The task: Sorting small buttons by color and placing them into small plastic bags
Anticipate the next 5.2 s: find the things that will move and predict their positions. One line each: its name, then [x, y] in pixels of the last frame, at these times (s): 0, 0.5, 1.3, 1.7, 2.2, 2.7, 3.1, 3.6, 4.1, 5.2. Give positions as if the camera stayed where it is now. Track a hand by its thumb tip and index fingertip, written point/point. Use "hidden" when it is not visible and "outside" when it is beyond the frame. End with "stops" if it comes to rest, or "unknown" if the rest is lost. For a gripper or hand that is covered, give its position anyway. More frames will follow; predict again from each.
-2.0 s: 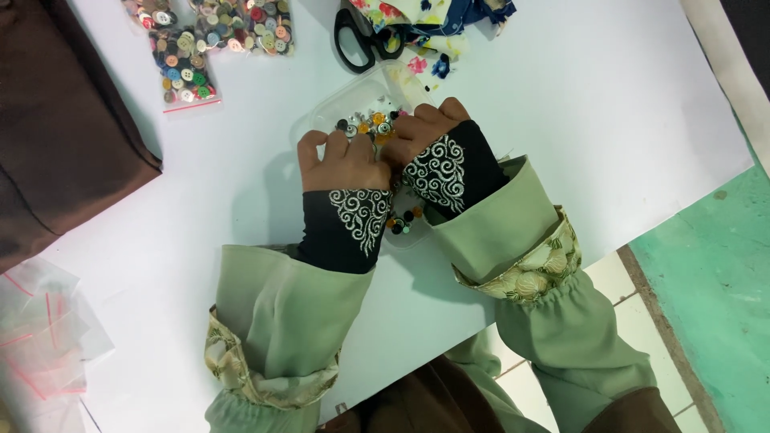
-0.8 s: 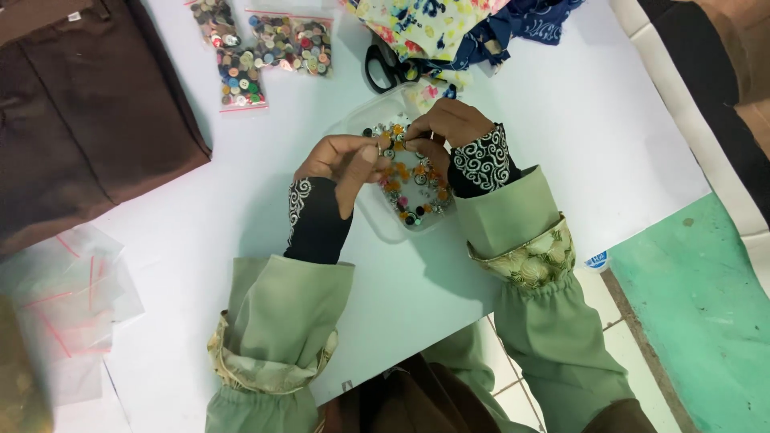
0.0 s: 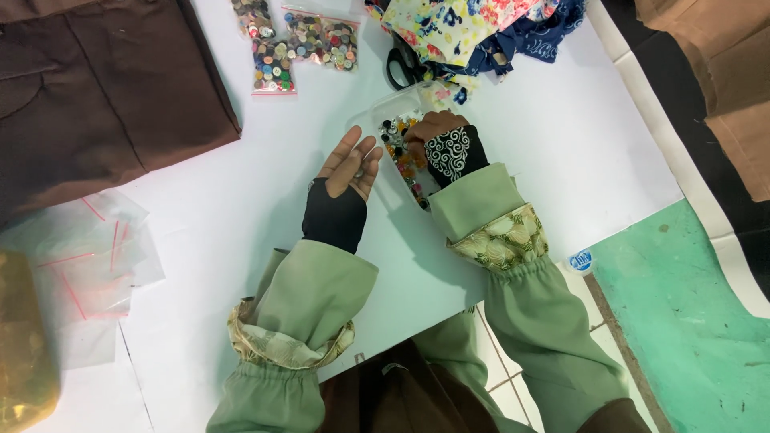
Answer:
left hand: [357, 156]/[356, 134] [312, 179]/[317, 155] [314, 211]/[316, 189] [423, 222]/[430, 210] [423, 217]/[436, 208] [421, 217]/[431, 205] [417, 216]/[430, 206] [418, 218]/[426, 210] [236, 206]/[246, 190] [272, 197]/[271, 194]
right hand: [409, 122]/[409, 130] [364, 161]/[364, 156] [406, 149]/[405, 146] [440, 191]/[416, 171] [406, 153]/[405, 125] [395, 164]/[392, 149] [396, 164]/[399, 138] [418, 155]/[418, 142] [300, 198]/[293, 194] [317, 192]/[307, 194]

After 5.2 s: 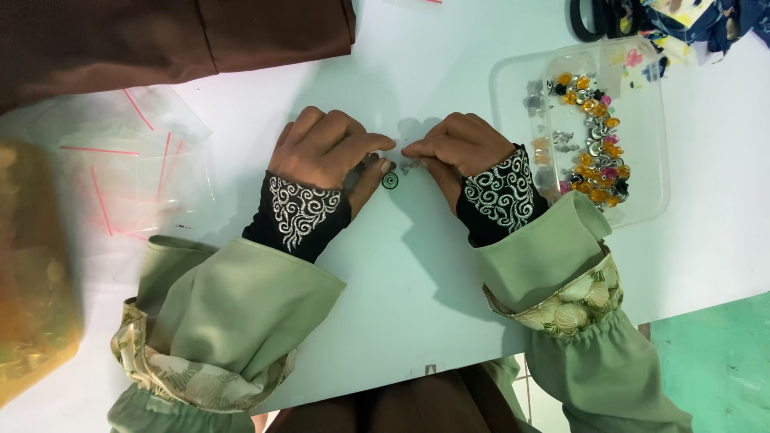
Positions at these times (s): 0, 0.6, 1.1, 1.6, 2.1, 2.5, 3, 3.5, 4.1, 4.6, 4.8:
left hand: [380, 151]/[383, 149] [377, 143]/[383, 146] [370, 133]/[382, 131] [369, 133]/[381, 129] [368, 135]/[381, 129] [358, 148]/[370, 135] [369, 165]/[370, 164] [366, 141]/[359, 147] [361, 170]/[364, 149] [370, 165]/[380, 150] [365, 159]/[373, 156]
right hand: [422, 149]/[410, 149] [425, 147]/[415, 152] [425, 154]/[423, 148] [418, 152]/[421, 162] [419, 148]/[414, 157] [424, 142]/[414, 145] [416, 156]/[411, 154] [410, 151]/[407, 152] [418, 157]/[417, 156] [426, 160]/[433, 151] [541, 110]/[543, 107]

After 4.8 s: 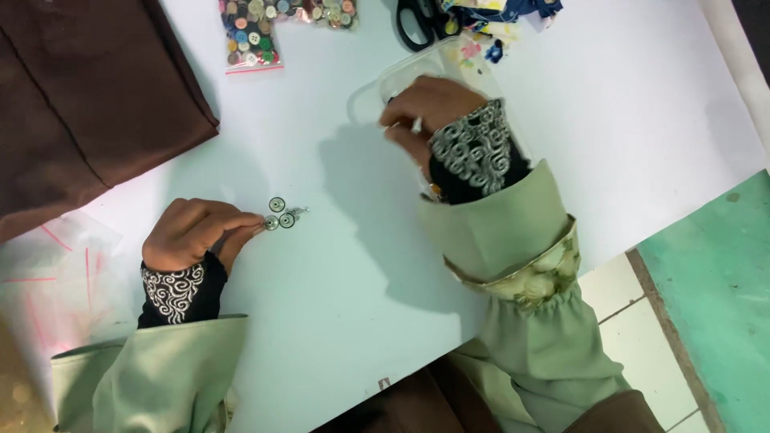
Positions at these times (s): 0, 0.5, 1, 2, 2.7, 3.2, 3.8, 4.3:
round metal button with dark rim: hidden hidden hidden [331, 191] [297, 196] stops
left hand: [259, 217]/[261, 214] [427, 228]/[429, 193] [446, 190]/[440, 197] [293, 216]/[285, 200] [247, 229]/[247, 216] [245, 228]/[242, 210] [202, 294]/[135, 276] [180, 327]/[118, 322]
right hand: [380, 132]/[379, 128] [439, 104]/[436, 105] [432, 101]/[431, 99] [333, 195]/[324, 173] [305, 171]/[291, 172] [307, 182]/[282, 180] [291, 210]/[256, 202] [129, 318]/[75, 312]

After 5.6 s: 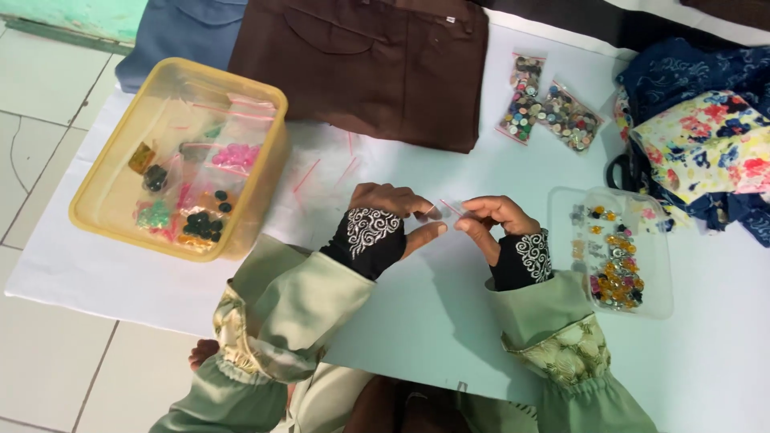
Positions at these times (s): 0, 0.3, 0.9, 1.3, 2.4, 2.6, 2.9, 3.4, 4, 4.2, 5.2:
small clear zip bag with red seal: [443, 213] [462, 211] [461, 218] [456, 224] [454, 208] [450, 206] [448, 207] [434, 188] [444, 207] [453, 214] [452, 211]
left hand: [437, 223]/[429, 211] [448, 216]/[447, 212] [456, 219]/[449, 212] [453, 223]/[450, 212] [459, 216]/[461, 189] [454, 212]/[455, 192] [455, 204]/[453, 190] [455, 206]/[435, 163] [456, 228]/[450, 194] [460, 231]/[462, 200] [462, 228]/[465, 195]
right hand: [457, 221]/[463, 204] [472, 217]/[481, 202] [479, 216]/[475, 214] [465, 229]/[465, 226] [446, 240]/[452, 203] [442, 242]/[447, 206] [440, 245]/[447, 204] [462, 220]/[470, 184] [465, 215]/[466, 217] [496, 202]/[490, 204] [478, 235]/[473, 216]

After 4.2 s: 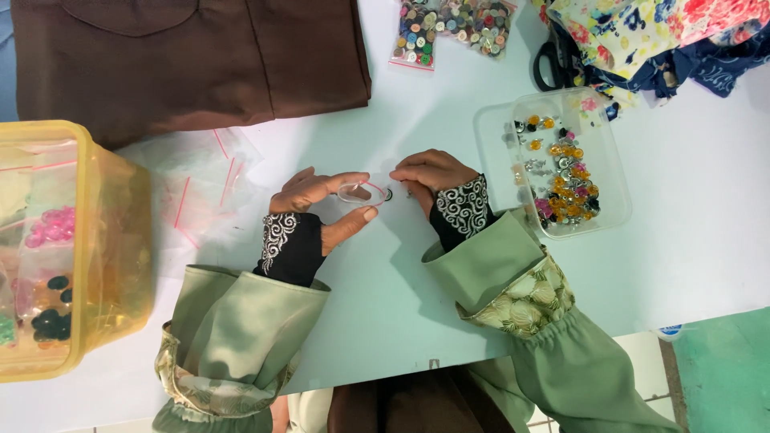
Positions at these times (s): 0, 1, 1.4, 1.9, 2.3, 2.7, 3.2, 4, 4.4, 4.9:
right hand: [400, 167]/[396, 171] [406, 199]/[391, 183] [404, 194]/[404, 180] [416, 197]/[412, 187] [382, 195]/[386, 186] [391, 192]/[378, 181] [390, 211]/[388, 205] [386, 181]/[378, 175] [421, 185]/[419, 172] [410, 210]/[402, 192]

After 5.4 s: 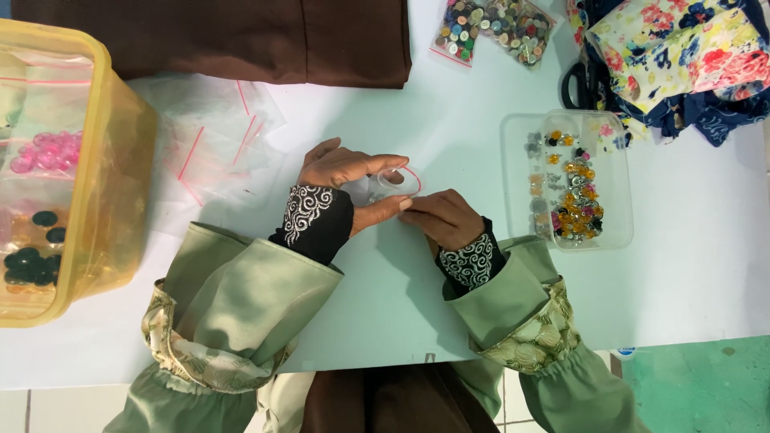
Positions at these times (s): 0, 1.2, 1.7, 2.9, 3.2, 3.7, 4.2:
small clear zip bag with red seal: [391, 185] [394, 184] [420, 184] [421, 183] [418, 182] [415, 192] [415, 192]
left hand: [406, 200]/[402, 157] [409, 200]/[406, 159] [420, 228]/[423, 173] [412, 195]/[410, 176] [403, 188]/[403, 176] [408, 180]/[410, 167] [410, 178]/[411, 167]
right hand: [405, 216]/[402, 208] [426, 174]/[416, 164] [439, 187]/[446, 175] [433, 183]/[442, 149] [432, 177]/[427, 163] [427, 183]/[422, 184] [427, 177]/[418, 177]

